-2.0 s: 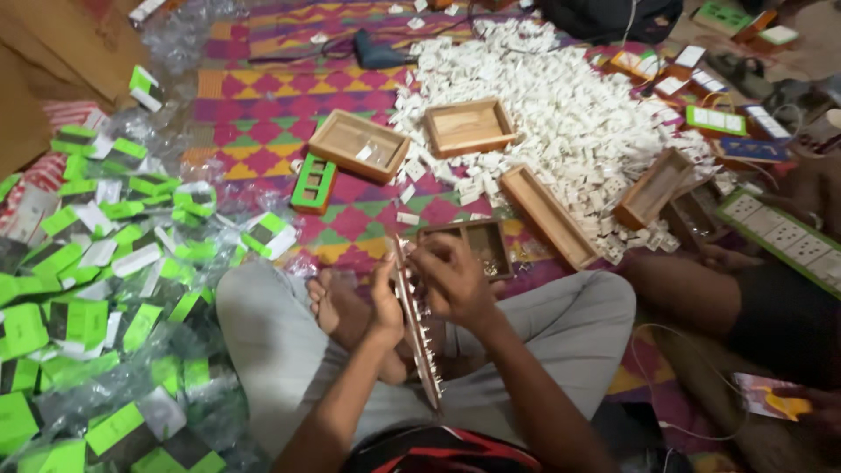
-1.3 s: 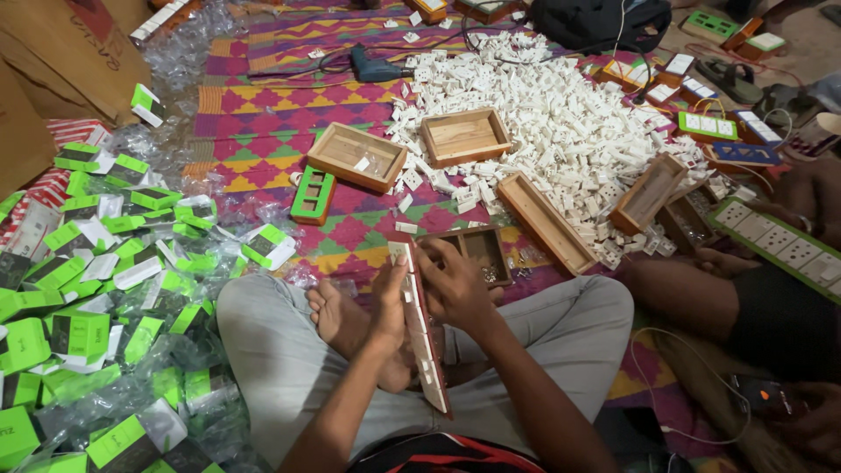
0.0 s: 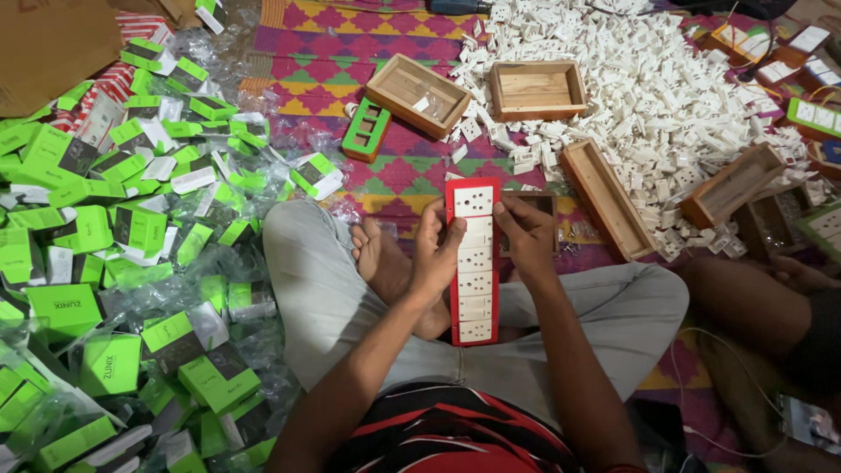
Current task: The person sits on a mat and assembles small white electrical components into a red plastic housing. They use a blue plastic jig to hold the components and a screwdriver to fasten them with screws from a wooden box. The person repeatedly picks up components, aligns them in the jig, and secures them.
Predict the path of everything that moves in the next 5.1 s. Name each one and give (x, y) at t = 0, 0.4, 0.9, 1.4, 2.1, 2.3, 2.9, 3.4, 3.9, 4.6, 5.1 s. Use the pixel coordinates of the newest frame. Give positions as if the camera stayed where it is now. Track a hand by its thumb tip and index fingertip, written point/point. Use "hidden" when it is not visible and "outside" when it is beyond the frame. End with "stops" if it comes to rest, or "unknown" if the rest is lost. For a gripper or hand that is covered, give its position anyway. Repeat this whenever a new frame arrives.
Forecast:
red faceplate with white sockets: (473, 261) (474, 261) (472, 264) (462, 265) (447, 251) (462, 224) (596, 192) (594, 200) (598, 195) (426, 193) (399, 182)
long narrow wooden box: (607, 197) (607, 197) (607, 197) (607, 197) (607, 197) (607, 197) (607, 197) (586, 203) (587, 199) (401, 205) (395, 186)
left hand: (465, 220)/(458, 201) (465, 220)/(460, 202) (443, 208)/(451, 206) (437, 218)/(442, 205) (413, 212)/(420, 199) (403, 199)/(416, 199) (423, 212)/(424, 223) (435, 218)/(434, 229) (434, 216)/(435, 225) (428, 206)/(419, 218) (417, 216)/(406, 218)
right hand: (497, 208)/(491, 197) (498, 209)/(492, 196) (494, 210)/(484, 207) (484, 217)/(476, 224) (433, 297)/(479, 228) (464, 277)/(508, 210) (584, 217)/(606, 177) (580, 224)/(604, 185) (589, 234)/(627, 203) (436, 215)/(443, 186) (399, 214)/(414, 192)

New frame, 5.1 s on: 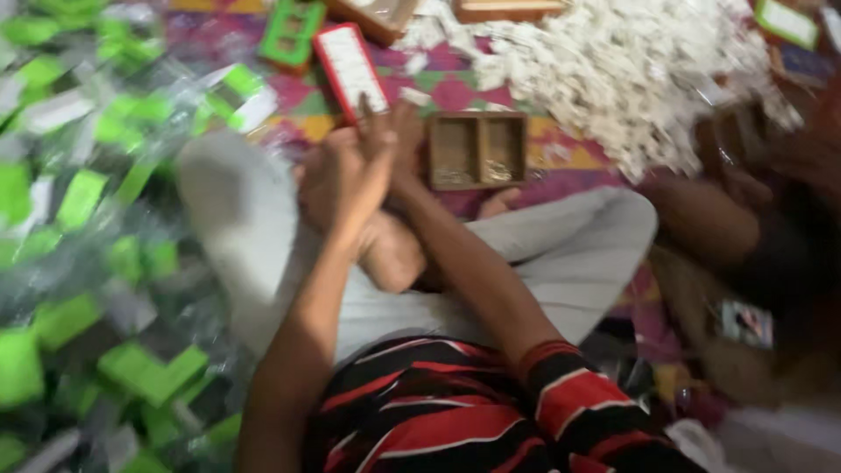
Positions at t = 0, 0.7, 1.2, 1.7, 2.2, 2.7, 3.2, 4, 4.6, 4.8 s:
red faceplate with white sockets: (357, 89) (407, 111) (393, 115) (406, 104) stops
long narrow wooden box: (357, 97) (422, 115) (403, 119) (410, 110) stops
left hand: (392, 142)/(376, 141) (414, 164)/(378, 157) (404, 148)/(356, 121) (399, 173)/(359, 132) (416, 172)/(385, 123) (417, 181)/(387, 134) (418, 186)/(386, 145) (418, 188)/(388, 152) stops
right hand: (360, 132)/(378, 103) (424, 125)/(429, 119) unknown

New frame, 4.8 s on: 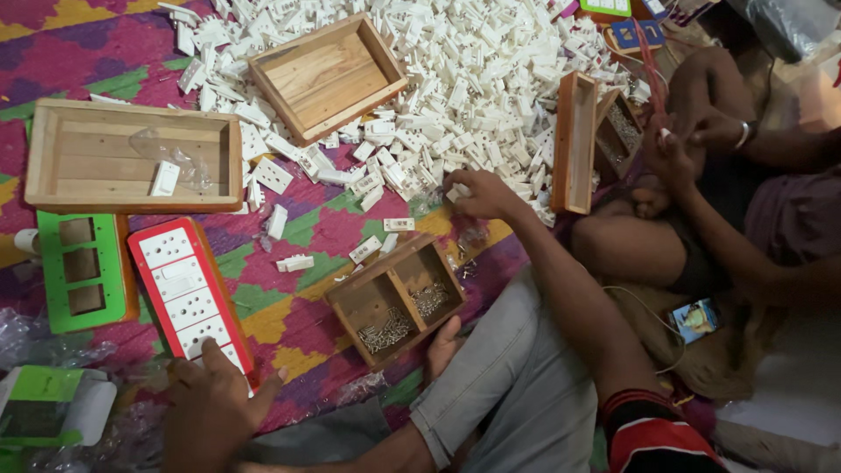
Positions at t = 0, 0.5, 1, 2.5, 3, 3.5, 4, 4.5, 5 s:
left hand: (280, 379)/(210, 349) (280, 382)/(219, 349) (281, 373)/(209, 341) (283, 364)/(204, 335) (274, 358)/(185, 352) (275, 366)/(179, 349) (278, 371)/(181, 346) (265, 370)/(176, 343) (257, 370)/(162, 348)
right hand: (458, 206)/(448, 189) (457, 215)/(443, 189) (459, 204)/(440, 188) (458, 200)/(444, 191) (457, 212)/(442, 191) (455, 206)/(442, 191) (451, 197)/(442, 187) (566, 92)/(584, 70) (539, 124)/(549, 109)

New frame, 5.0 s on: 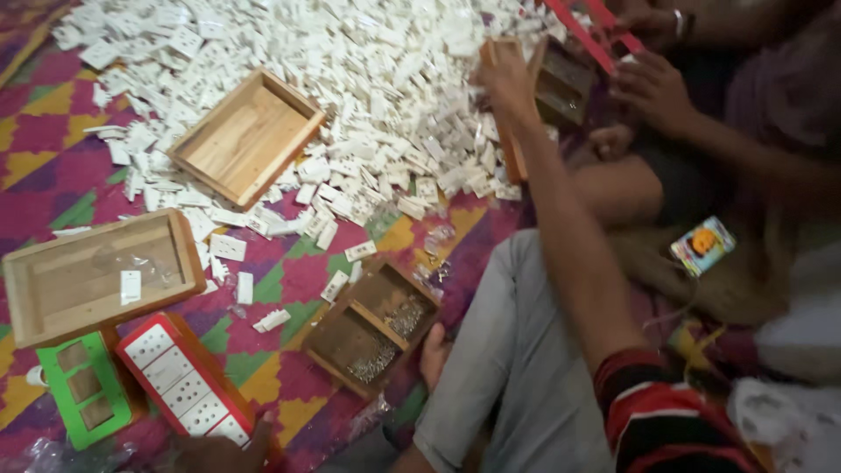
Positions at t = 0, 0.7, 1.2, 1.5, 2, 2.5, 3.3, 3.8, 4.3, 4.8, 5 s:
blue three-slot faceplate: hidden hidden hidden hidden (500, 58) (383, 150) (278, 412) (280, 413) (270, 425) (273, 405) (278, 409)
small wooden box: hidden hidden hidden hidden (490, 57) (373, 153) (300, 392) (244, 435) stops
left hand: (277, 403)/(185, 411) (278, 407)/(182, 420) (274, 407)/(174, 423) (275, 407)/(178, 426) (275, 405)/(189, 427) (281, 405)/(205, 418) (319, 373)/(245, 386) (322, 376)/(246, 383) (317, 387)/(259, 396) (310, 367)/(249, 369) (314, 370)/(243, 377)
right hand: (472, 72)/(479, 51) (410, 162)/(410, 124) (439, 94)/(457, 63) (534, 36)/(524, 39) (500, 54)/(475, 51) (399, 174)/(394, 167) (327, 421)/(320, 391) outside (437, 375)/(398, 355) (398, 336)/(377, 323) (406, 304)/(381, 293)

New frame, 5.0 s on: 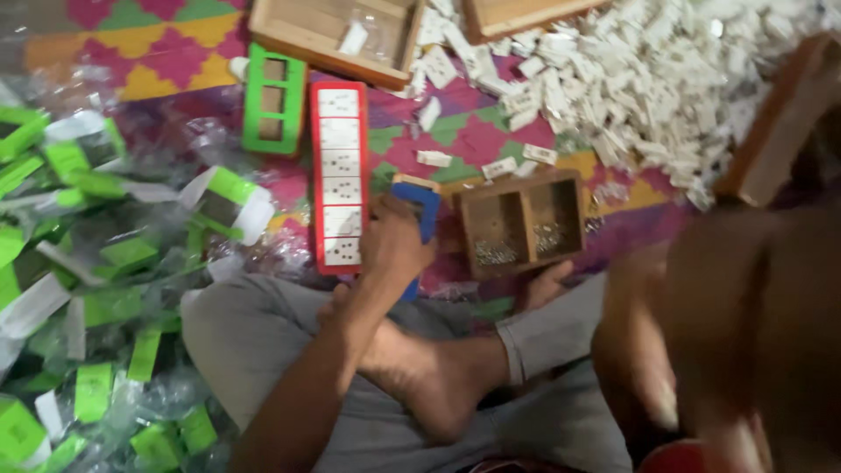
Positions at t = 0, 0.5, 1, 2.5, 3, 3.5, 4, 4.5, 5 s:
blue three-slot faceplate: (409, 236) (395, 206) (378, 172) (374, 198) (383, 153) (403, 96) (350, 101) (391, 139) (376, 124)
white socket module: (438, 66) (438, 66) (470, 88) (343, 229) (365, 190) (360, 128) (305, 131) (347, 156) (333, 136)
left hand: (437, 235)/(386, 195) (422, 220)/(376, 170) (377, 144)/(363, 129) (378, 164)/(387, 164) (362, 121)/(368, 111) (360, 125)/(352, 107) (299, 129)/(290, 105) (342, 152)/(331, 119) (329, 140)/(302, 112)
right hand: (686, 224)/(661, 200) (449, 65)/(457, 62) (480, 84)/(489, 81) (356, 222)/(378, 190) (369, 168)/(380, 155) (390, 134)/(394, 121) (479, 190)/(488, 185) (485, 185)/(491, 179) (500, 214)/(502, 205)

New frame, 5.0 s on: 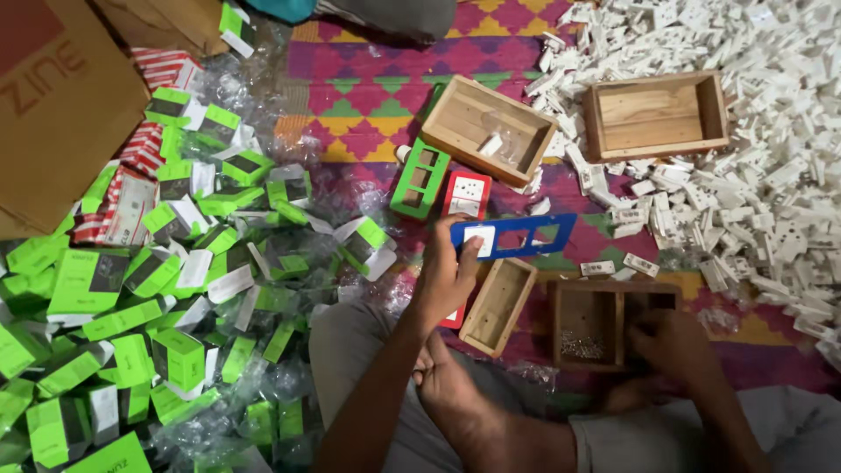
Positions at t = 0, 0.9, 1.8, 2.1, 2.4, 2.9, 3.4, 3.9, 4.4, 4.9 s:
blue three-slot faceplate: (514, 236) (509, 238) (515, 251) (517, 257) (522, 262) (527, 257) (532, 245) (539, 251) (536, 257) (534, 273)
white socket module: (480, 240) (473, 242) (482, 253) (486, 257) (489, 262) (493, 257) (498, 245) (511, 253) (514, 258) (517, 266)
left hand: (476, 242)/(462, 221) (469, 238)/(457, 222) (481, 254)/(468, 236) (485, 253)/(476, 238) (488, 255)/(479, 241) (488, 253)/(479, 236) (490, 248)/(480, 227) (501, 257)/(498, 234) (510, 266)/(503, 236) (512, 265)/(511, 242)
right hand: (634, 336)/(639, 327) (682, 334)/(683, 327) (742, 333)/(764, 346) (630, 356)/(639, 344) (593, 365)/(592, 357) (580, 325)/(579, 311) (502, 251)/(503, 241) (515, 258)/(518, 251) (518, 266)/(541, 236) (521, 269)/(540, 263)

